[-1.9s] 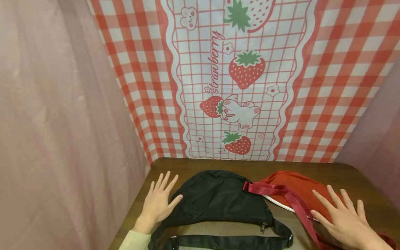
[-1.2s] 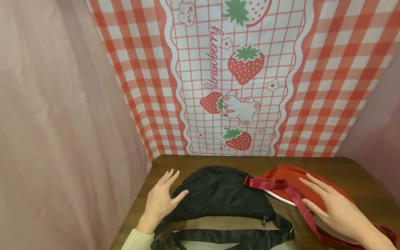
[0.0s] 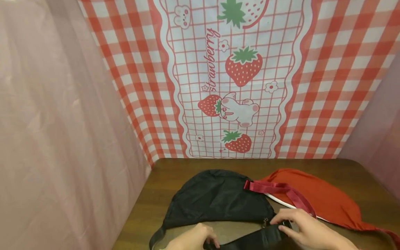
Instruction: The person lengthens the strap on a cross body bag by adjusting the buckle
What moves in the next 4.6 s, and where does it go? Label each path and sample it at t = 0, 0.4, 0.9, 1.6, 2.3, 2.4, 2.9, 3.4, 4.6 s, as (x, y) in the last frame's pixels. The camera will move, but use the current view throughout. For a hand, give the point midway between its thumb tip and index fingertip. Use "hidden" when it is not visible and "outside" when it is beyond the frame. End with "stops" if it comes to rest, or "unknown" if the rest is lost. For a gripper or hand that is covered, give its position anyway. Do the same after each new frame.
black crossbody bag: (217, 199) (208, 190) stops
left hand: (222, 244) (247, 201) (262, 196) (261, 193) (264, 195) (266, 196) (264, 187) (262, 186) (260, 183)
right hand: (276, 224) (262, 195) (265, 194) (263, 193) (265, 194) (265, 194) (267, 186) (263, 185) (261, 177)

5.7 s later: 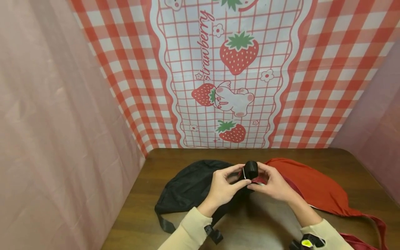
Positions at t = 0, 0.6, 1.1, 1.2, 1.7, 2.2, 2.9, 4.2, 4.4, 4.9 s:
black crossbody bag: (202, 183) (202, 182) (201, 183) (201, 183) (194, 183) stops
left hand: (251, 171) (249, 169) (248, 168) (248, 169) (240, 165) (243, 169) (245, 170) (244, 166) (243, 165) (239, 161)
right hand: (250, 176) (252, 179) (251, 179) (251, 179) (246, 178) (244, 171) (250, 168) (243, 158) (243, 157) (242, 170)

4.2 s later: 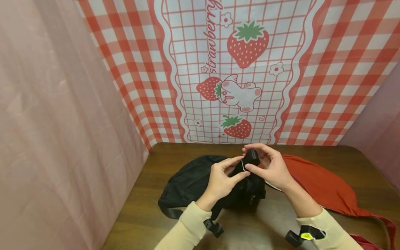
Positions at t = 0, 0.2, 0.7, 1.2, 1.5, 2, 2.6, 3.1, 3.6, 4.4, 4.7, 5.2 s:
left hand: (250, 164) (250, 163) (245, 159) (243, 158) (241, 156) (243, 157) (245, 157) (245, 161) (249, 168) (249, 166) stops
right hand: (250, 155) (249, 155) (248, 168) (245, 170) (246, 169) (245, 167) (245, 167) (247, 162) (249, 168) (250, 164) (247, 162) (247, 162)

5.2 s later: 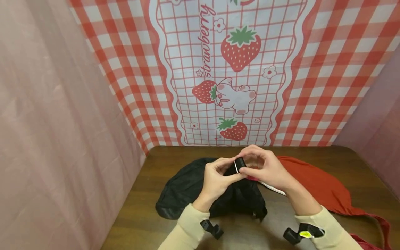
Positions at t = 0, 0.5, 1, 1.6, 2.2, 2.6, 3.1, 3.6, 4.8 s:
black crossbody bag: (197, 182) (194, 181) (194, 181) (193, 181) (217, 192) (217, 191) (217, 191) (217, 190) (219, 193)
left hand: (245, 165) (242, 162) (242, 164) (239, 164) (232, 156) (232, 156) (229, 153) (230, 153) (236, 163)
right hand: (242, 163) (241, 158) (241, 158) (244, 152) (235, 172) (235, 169) (234, 168) (233, 167) (238, 163)

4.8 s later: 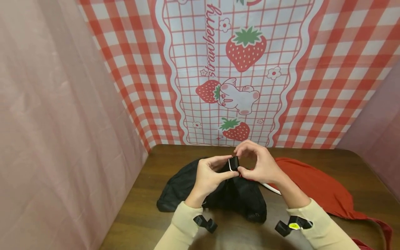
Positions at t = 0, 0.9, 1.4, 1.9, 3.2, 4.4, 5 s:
left hand: (238, 163) (238, 162) (236, 159) (233, 156) (236, 154) (231, 157) (236, 164)
right hand: (241, 163) (237, 156) (242, 154) (233, 170) (237, 169) (232, 161) (235, 166)

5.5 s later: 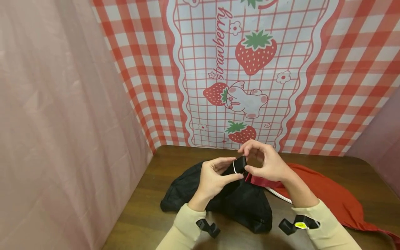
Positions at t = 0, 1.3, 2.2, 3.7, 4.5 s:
left hand: (242, 166) (241, 164) (233, 156) stops
right hand: (246, 163) (242, 155) (233, 170) stops

